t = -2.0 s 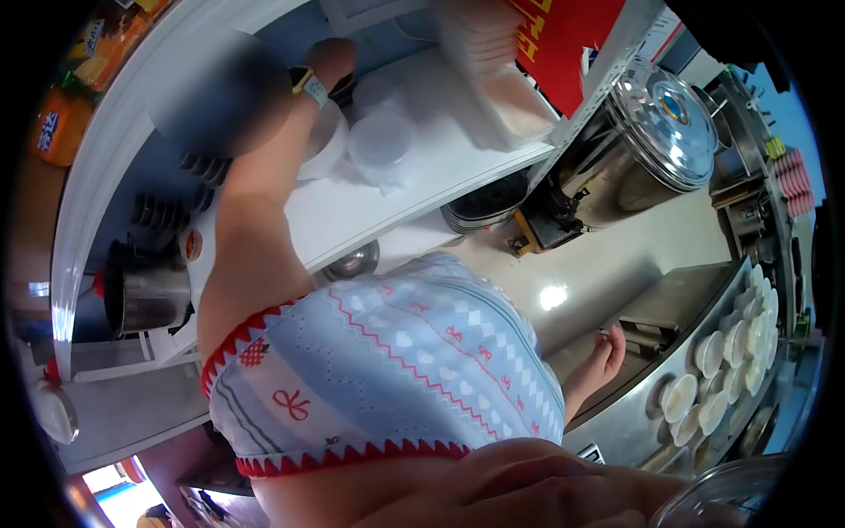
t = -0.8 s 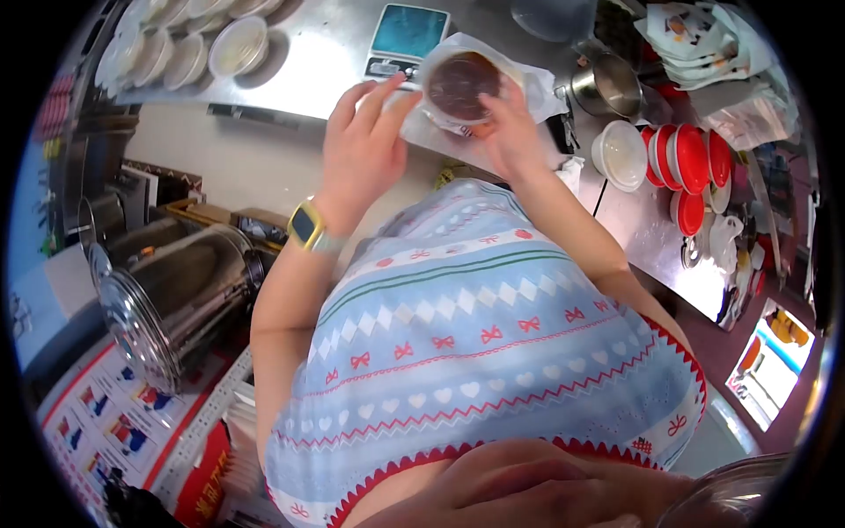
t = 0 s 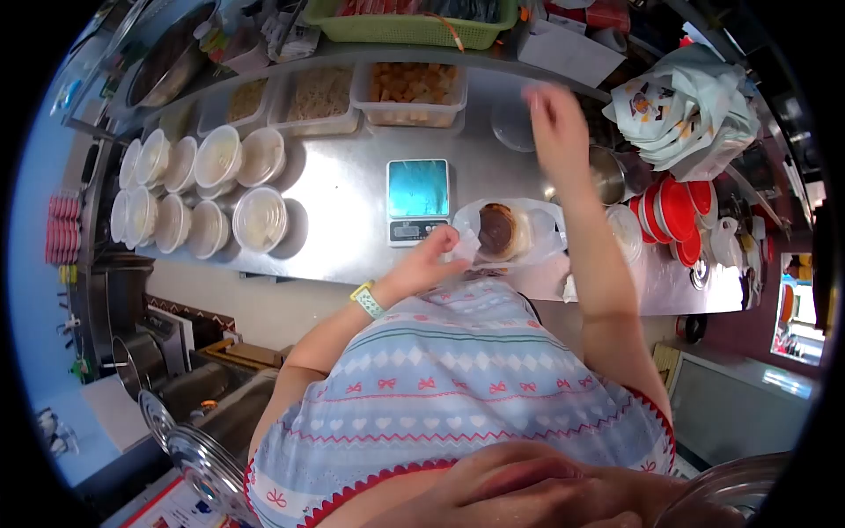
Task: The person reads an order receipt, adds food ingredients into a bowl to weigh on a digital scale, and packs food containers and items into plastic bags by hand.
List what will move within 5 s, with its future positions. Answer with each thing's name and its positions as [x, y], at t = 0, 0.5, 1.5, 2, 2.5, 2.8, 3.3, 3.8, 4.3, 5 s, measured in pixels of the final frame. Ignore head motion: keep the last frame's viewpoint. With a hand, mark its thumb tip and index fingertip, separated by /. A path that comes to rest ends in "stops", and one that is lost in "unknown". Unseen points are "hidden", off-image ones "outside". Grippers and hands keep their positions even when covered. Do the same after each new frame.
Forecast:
round lidded container of dark sauce: [500, 230] [500, 230] [500, 230] [500, 230] [500, 230] [500, 230] [500, 230] [500, 230] [522, 180] hidden
white plastic takeout bag: [518, 240] [505, 233] [489, 230] [481, 228] [502, 240] [501, 242] [497, 242] [498, 239] [505, 238] [484, 249]
wrapped disposable utensil packet: hidden hidden hidden [509, 210] [498, 271] [504, 274] [497, 271] [488, 269] [506, 263] hidden
rectangular plastic box of rice: hidden hidden hidden hidden hidden hidden hidden hidden [509, 239] [512, 264]
left hand: [460, 262]/[458, 247] [440, 248]/[448, 237] unknown
right hand: [528, 101]/[522, 87] [470, 4]/[477, 5] unknown

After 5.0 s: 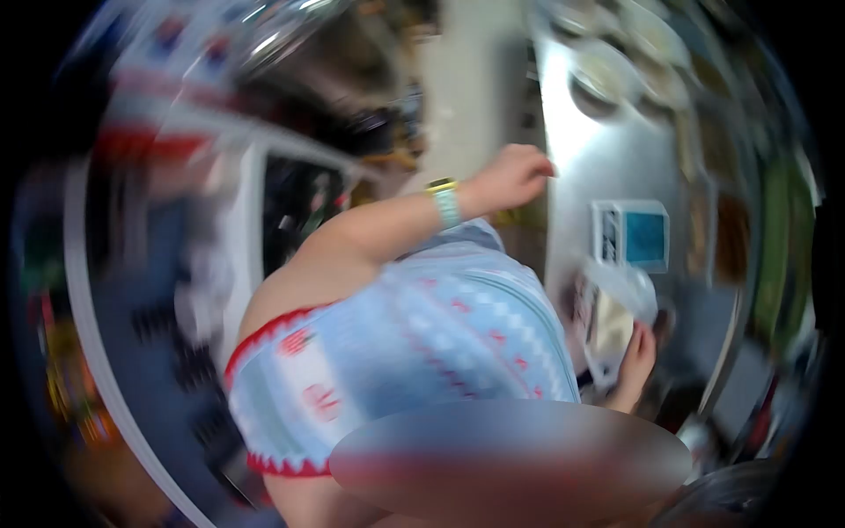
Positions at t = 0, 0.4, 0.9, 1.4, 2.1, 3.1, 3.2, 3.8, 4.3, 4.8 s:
rectangular plastic box of rice: [613, 333] [566, 283] [468, 196] [204, 229] [203, 235] [203, 235] [203, 235] [203, 235] [203, 235] hidden
rectangular plastic box of rice: hidden [219, 173] [219, 173] [219, 173] [216, 230] hidden hidden hidden hidden hidden
rectangular plastic box of rice: hidden hidden hidden hidden [191, 206] [214, 186] [209, 189] [214, 220] [247, 207] [458, 285]
left hand: [538, 178]/[548, 176] [337, 162]/[340, 153] [271, 209]/[268, 175] [203, 237]/[197, 235] [200, 247]/[201, 217] [187, 274]/[179, 268] [199, 267]/[191, 259] [205, 236]/[209, 209] [225, 215]/[243, 186] [379, 220]/[404, 184]
right hand: [640, 329]/[644, 321] [631, 319]/[639, 314] [481, 189]/[497, 172] [226, 167]/[241, 157] [217, 235]/[202, 213] [212, 226]/[198, 211] [221, 205]/[206, 192] [230, 242]/[218, 216] [247, 248]/[236, 207] [450, 298]/[477, 254]

